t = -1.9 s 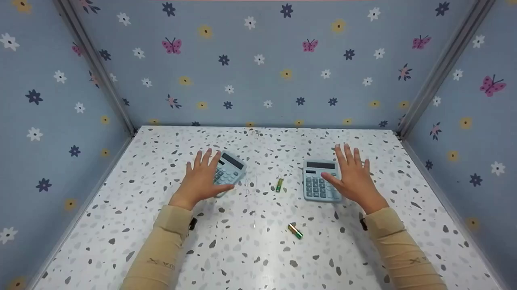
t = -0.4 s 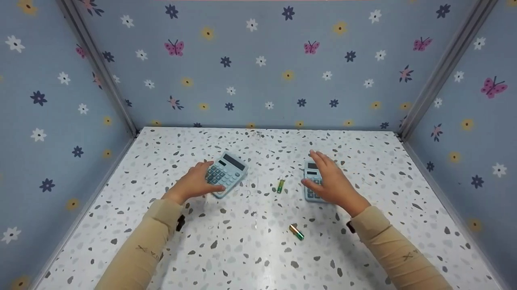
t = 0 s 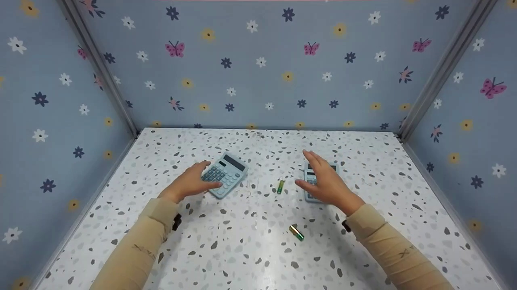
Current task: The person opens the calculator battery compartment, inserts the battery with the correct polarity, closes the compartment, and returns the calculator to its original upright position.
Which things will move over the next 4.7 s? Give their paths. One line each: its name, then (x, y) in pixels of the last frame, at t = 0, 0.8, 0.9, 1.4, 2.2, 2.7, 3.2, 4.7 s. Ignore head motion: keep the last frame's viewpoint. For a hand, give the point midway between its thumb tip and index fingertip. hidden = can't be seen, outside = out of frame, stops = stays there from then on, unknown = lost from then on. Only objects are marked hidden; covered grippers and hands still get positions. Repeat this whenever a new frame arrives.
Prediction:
left hand: (210, 169) (206, 165) (206, 164) (204, 159) (202, 159) (199, 160) (199, 163) (199, 176)
right hand: (294, 162) (279, 164) (277, 164) (269, 165) (254, 163) (251, 163) (248, 164) (239, 166)

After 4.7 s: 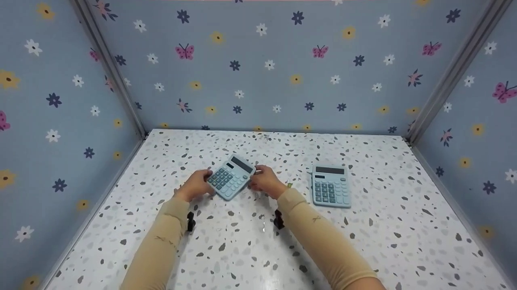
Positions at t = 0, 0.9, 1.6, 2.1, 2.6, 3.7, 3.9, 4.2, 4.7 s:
light blue calculator: (231, 177) (232, 178) (236, 175) (244, 170) (250, 169) (269, 175) (272, 177) (276, 180) (284, 183)
left hand: (207, 178) (208, 175) (212, 173) (219, 169) (226, 168) (244, 174) (249, 177) (255, 179) (260, 184)
right hand: (247, 169) (248, 171) (251, 165) (258, 163) (265, 162) (284, 168) (288, 171) (292, 173) (296, 176)

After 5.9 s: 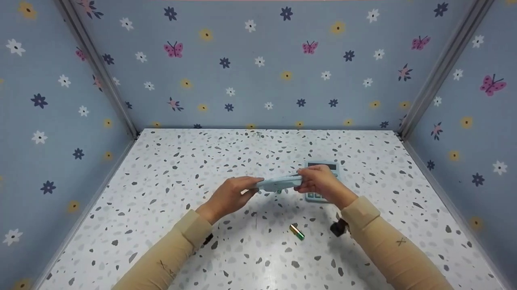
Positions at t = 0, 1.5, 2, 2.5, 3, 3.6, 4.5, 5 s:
light blue calculator: (279, 183) (276, 171) (276, 178) (270, 181) (264, 182) stops
light blue battery cover: hidden (289, 173) (289, 177) (283, 179) (277, 180) stops
left hand: (256, 183) (255, 170) (258, 168) (252, 170) (247, 172) stops
right hand: (290, 169) (293, 158) (291, 162) (289, 163) (277, 168) (267, 170) stops

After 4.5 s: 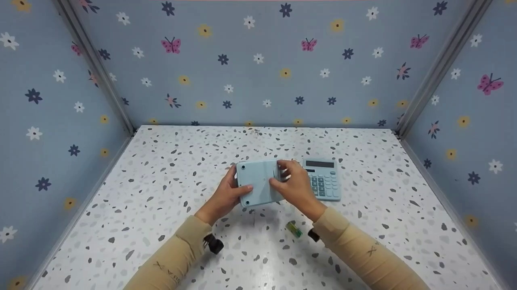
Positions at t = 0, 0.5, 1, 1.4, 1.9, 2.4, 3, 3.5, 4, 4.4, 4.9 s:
light blue battery cover: (275, 176) (275, 177) (278, 177) (277, 177) (277, 179) (278, 179) (286, 175) (294, 178) (300, 184) (304, 187) (308, 197)
left hand: (244, 169) (242, 170) (244, 171) (244, 170) (240, 168) (241, 169) (240, 168) (236, 168) stops
right hand: (267, 168) (267, 169) (269, 171) (266, 173) (268, 177) (270, 176) (280, 172) (287, 174) (292, 181) (296, 185) (301, 196)

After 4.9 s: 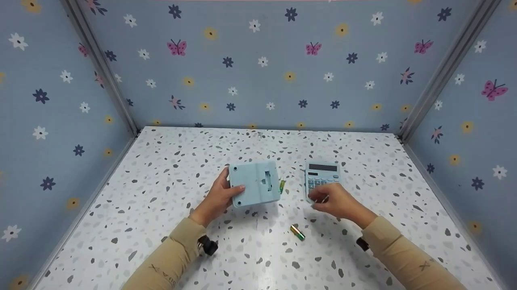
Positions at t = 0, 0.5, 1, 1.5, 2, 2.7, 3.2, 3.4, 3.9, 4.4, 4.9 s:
light blue battery cover: (311, 201) (317, 210) (319, 217) (320, 220) (320, 220) (319, 219) hidden hidden hidden hidden hidden
right hand: (304, 199) (309, 208) (314, 215) (315, 217) (314, 217) (313, 214) (310, 210) (308, 209) (300, 209) (292, 214) (288, 222)

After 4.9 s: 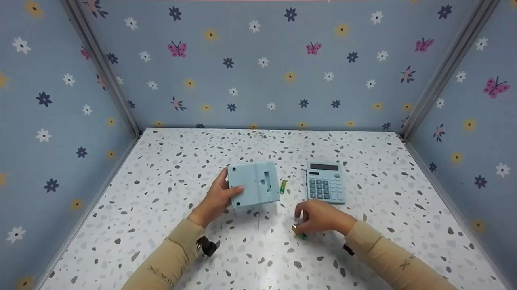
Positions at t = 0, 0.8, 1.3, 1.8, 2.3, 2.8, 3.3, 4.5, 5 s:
light blue calculator: (254, 184) (254, 184) (254, 184) (255, 184) (256, 185) (257, 186) (259, 187) (265, 188) (267, 189)
green and gold battery: (300, 233) (298, 232) (294, 224) (293, 205) (293, 197) (292, 192) (291, 189) (288, 185) (285, 183)
left hand: (236, 172) (236, 173) (237, 173) (237, 173) (239, 174) (240, 174) (242, 174) (247, 175) (250, 175)
right hand: (289, 222) (290, 229) (286, 218) (285, 204) (285, 197) (284, 192) (284, 187) (282, 179) (280, 178)

